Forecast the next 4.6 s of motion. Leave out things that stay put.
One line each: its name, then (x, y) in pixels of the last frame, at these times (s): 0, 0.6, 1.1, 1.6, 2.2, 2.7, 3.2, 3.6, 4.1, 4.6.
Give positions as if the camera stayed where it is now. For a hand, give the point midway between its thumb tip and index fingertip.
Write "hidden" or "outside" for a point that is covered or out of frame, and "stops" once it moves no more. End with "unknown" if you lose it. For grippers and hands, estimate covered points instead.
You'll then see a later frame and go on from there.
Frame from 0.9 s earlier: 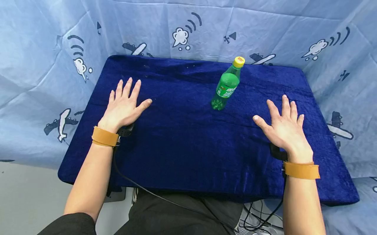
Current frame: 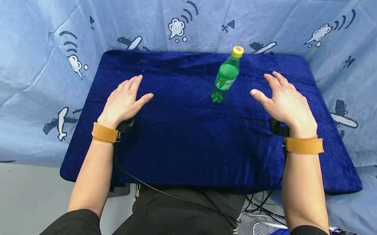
green plastic soda bottle: (226, 77) (226, 77) (226, 77) (226, 77) (226, 77) (226, 77) (226, 77) (226, 76) (227, 77) (215, 80)
yellow bottle cap: (238, 51) (238, 51) (238, 51) (238, 51) (238, 51) (238, 51) (238, 51) (238, 51) (241, 52) (234, 58)
left hand: (155, 85) (161, 86) (161, 88) (166, 87) (208, 78) (222, 76) (231, 76) (234, 77) (237, 78) (225, 81)
right hand: (267, 82) (264, 75) (254, 67) (250, 64) (259, 69) (258, 75) (265, 77) (263, 79) (264, 79) (256, 78)

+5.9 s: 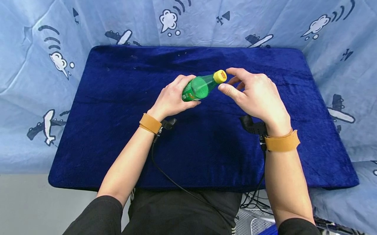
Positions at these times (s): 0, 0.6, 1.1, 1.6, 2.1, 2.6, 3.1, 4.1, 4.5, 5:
yellow bottle cap: (221, 76) (227, 80) (227, 78) (226, 78) (227, 77) (225, 80) (225, 82) stops
right hand: (229, 79) (229, 80) (231, 79) (228, 81) (229, 79) (228, 85) stops

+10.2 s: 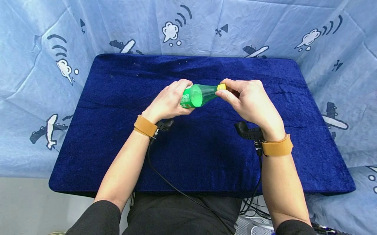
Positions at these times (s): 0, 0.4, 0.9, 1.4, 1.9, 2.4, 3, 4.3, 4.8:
right hand: (225, 95) (225, 95) (224, 94) (222, 88) (222, 87) (224, 89) (223, 91) (223, 86) (224, 88)

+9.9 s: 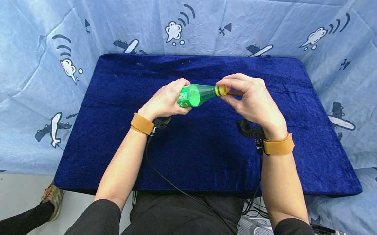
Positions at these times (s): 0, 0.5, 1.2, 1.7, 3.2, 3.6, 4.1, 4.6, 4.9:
green plastic soda bottle: (188, 96) (188, 96) (188, 96) (187, 97) (187, 93) (186, 90) (185, 89) (184, 86) (184, 84)
yellow bottle cap: (223, 90) (223, 88) (222, 87) (222, 89) (230, 87) (232, 88) (233, 89) (236, 90) (237, 91)
right hand: (227, 92) (226, 88) (225, 89) (226, 92) (233, 89) (235, 90) (237, 90) (240, 92) (242, 93)

